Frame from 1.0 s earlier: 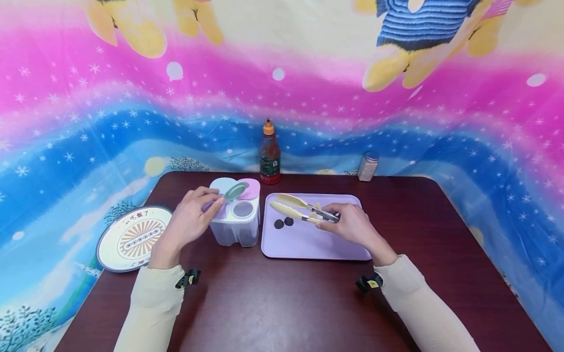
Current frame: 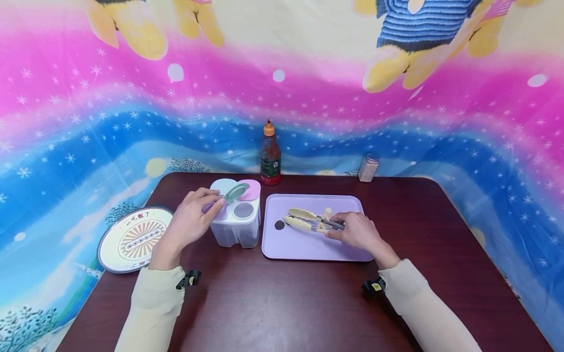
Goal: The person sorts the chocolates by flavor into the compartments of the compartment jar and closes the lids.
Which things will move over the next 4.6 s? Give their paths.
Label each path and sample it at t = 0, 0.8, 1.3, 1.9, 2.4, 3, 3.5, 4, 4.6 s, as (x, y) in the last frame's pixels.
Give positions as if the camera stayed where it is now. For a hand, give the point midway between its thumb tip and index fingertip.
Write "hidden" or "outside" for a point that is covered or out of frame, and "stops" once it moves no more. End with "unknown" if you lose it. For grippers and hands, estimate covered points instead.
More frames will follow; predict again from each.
cream-tipped metal tongs: (317, 222) (318, 223) (318, 219) (309, 208) (297, 207) (282, 210) (280, 210) (282, 209) (300, 206)
round dark chocolate: (290, 221) (291, 219) (290, 210) (278, 199) (264, 194) (249, 200) (246, 203) hidden hidden
right hand: (331, 229) (331, 229) (332, 225) (325, 216) (315, 214) (300, 217) (297, 218) (300, 216) (315, 213)

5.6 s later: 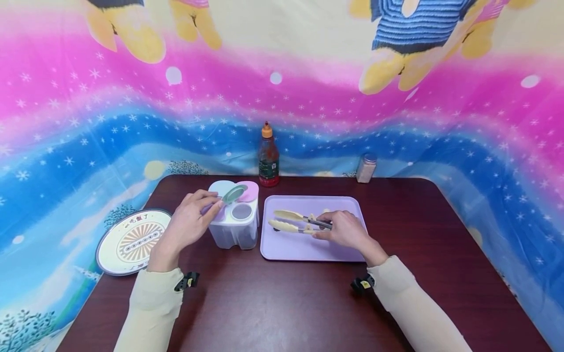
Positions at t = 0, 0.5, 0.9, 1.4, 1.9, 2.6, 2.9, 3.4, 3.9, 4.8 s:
cream-tipped metal tongs: (304, 224) (305, 228) (304, 227) (305, 226) (305, 219) (299, 211) (293, 210) (281, 212) (278, 213) (287, 210)
round dark chocolate: (277, 228) (277, 228) (278, 224) (278, 221) (278, 212) (267, 201) (260, 201) (247, 203) (244, 205) hidden
right hand: (317, 229) (318, 233) (318, 232) (319, 231) (319, 225) (315, 218) (310, 218) (299, 220) (295, 220) (304, 218)

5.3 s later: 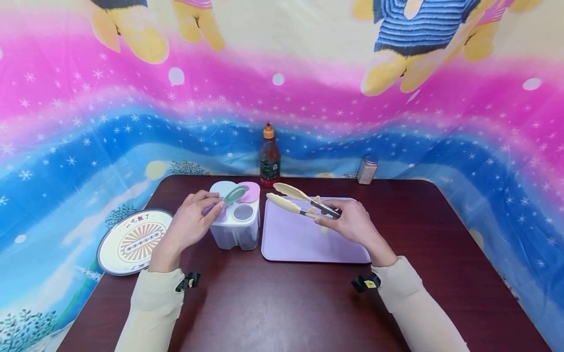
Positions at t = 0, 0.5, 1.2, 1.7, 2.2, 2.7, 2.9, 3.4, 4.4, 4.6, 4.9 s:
cream-tipped metal tongs: (306, 205) (323, 201) (339, 201) (353, 198) (370, 198) (384, 201) (387, 205) (389, 214) (390, 219) stops
right hand: (320, 212) (335, 208) (350, 206) (363, 204) (380, 203) (395, 207) (398, 210) (400, 217) (398, 225) (398, 222) (401, 216)

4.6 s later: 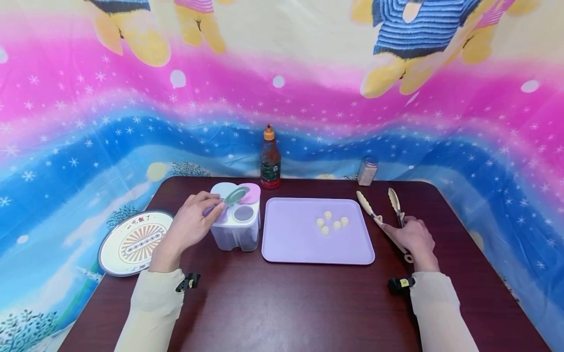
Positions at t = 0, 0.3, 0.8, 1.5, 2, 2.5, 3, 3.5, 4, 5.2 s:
right hand: (398, 223) (401, 217) (397, 206) (363, 203) (342, 206) (324, 206) (304, 204) (288, 204) (272, 199) (251, 196)

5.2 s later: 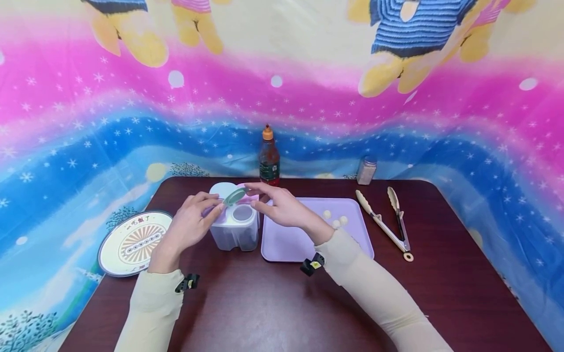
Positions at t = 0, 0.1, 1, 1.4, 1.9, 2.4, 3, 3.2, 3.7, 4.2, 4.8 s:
right hand: (250, 196) (249, 197) (256, 204) (255, 211) (253, 211) stops

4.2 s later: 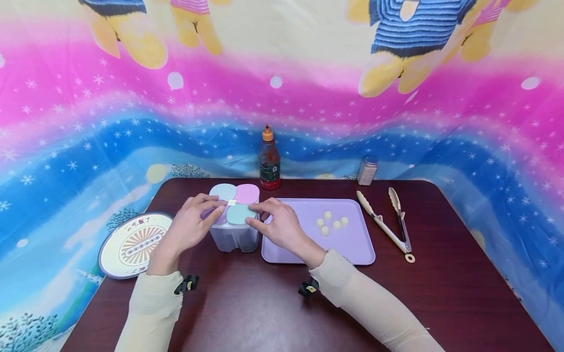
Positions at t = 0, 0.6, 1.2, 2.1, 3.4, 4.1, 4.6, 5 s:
left hand: (226, 206) (226, 207) (226, 207) (229, 217) (221, 217) (223, 216) stops
right hand: (250, 215) (249, 215) (249, 216) (250, 216) (262, 214) stops

